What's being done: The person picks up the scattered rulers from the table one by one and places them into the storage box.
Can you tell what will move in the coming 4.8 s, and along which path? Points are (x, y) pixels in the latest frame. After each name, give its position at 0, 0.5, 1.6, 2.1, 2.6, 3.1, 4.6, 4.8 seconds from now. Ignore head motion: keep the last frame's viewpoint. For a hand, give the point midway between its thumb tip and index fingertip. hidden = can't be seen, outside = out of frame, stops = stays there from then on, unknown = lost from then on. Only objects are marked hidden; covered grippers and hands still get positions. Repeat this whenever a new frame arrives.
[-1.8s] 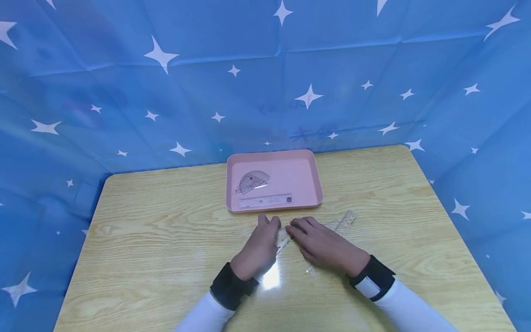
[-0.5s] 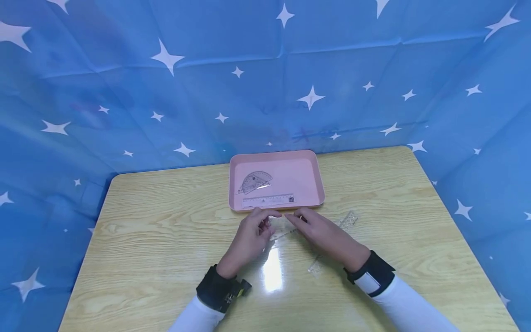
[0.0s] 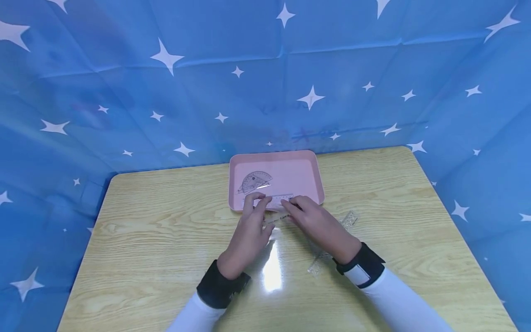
clear elongated set square: (275, 213) (271, 198) (262, 172) (260, 171) (257, 171) stops
left hand: (272, 210) (267, 196) (257, 172) (255, 177) (253, 176) (250, 176) (273, 190) (277, 199)
right hand: (284, 209) (277, 195) (289, 181) (313, 180) (330, 187) (333, 200) (326, 220) (325, 221)

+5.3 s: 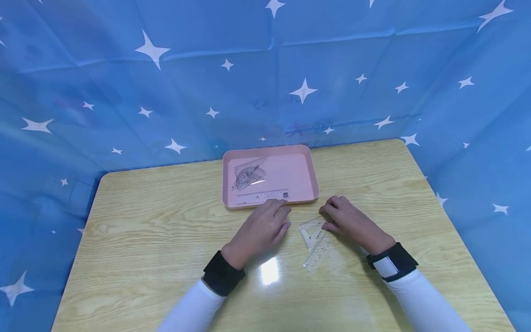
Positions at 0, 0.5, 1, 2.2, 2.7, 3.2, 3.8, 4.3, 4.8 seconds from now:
left hand: (288, 214) (306, 230) (305, 232) (304, 230) (303, 227) (302, 227) (302, 227) (302, 228) (303, 221)

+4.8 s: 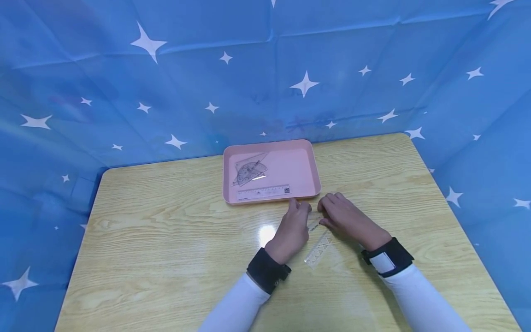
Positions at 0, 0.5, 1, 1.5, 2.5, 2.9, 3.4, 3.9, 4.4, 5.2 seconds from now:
clear isosceles set square: (312, 220) (306, 219) (291, 221) (278, 213) (261, 188) (258, 175) (254, 168) (252, 169) stops
left hand: (305, 217) (300, 216) (285, 217) (273, 207) (258, 187) (255, 177) (252, 168) stops
right hand: (318, 214) (314, 214) (302, 216) (291, 205) (272, 183) (268, 174) (263, 166) (263, 169) (277, 175) (305, 172)

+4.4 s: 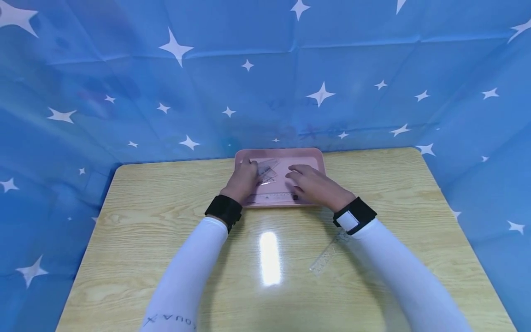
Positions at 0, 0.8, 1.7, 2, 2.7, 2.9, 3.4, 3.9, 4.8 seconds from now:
clear straight stencil ruler: (334, 243) (334, 243) (334, 243) (334, 243) (334, 243) (334, 243) (332, 239) (328, 235) (324, 233)
left hand: (258, 174) (260, 171) (276, 183) (287, 194) (303, 218) (310, 229) (316, 248) (308, 241) (303, 236)
right hand: (287, 181) (316, 179) (345, 194) (345, 213) (345, 229) (344, 229) (341, 229) (339, 228) (336, 227)

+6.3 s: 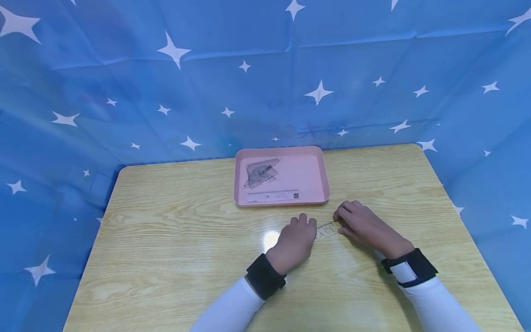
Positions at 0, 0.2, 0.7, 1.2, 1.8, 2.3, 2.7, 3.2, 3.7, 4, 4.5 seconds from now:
clear straight stencil ruler: (324, 231) (324, 229) (317, 229) (311, 216) (298, 194) (289, 179) (284, 175) (285, 173) (284, 173) (286, 173) hidden
left hand: (306, 232) (303, 231) (296, 230) (291, 222) (278, 198) (271, 182) (267, 176) (265, 179) stops
right hand: (335, 223) (334, 223) (328, 223) (324, 209) (311, 187) (301, 174) (298, 175) (307, 187) (323, 203) (327, 206) unknown

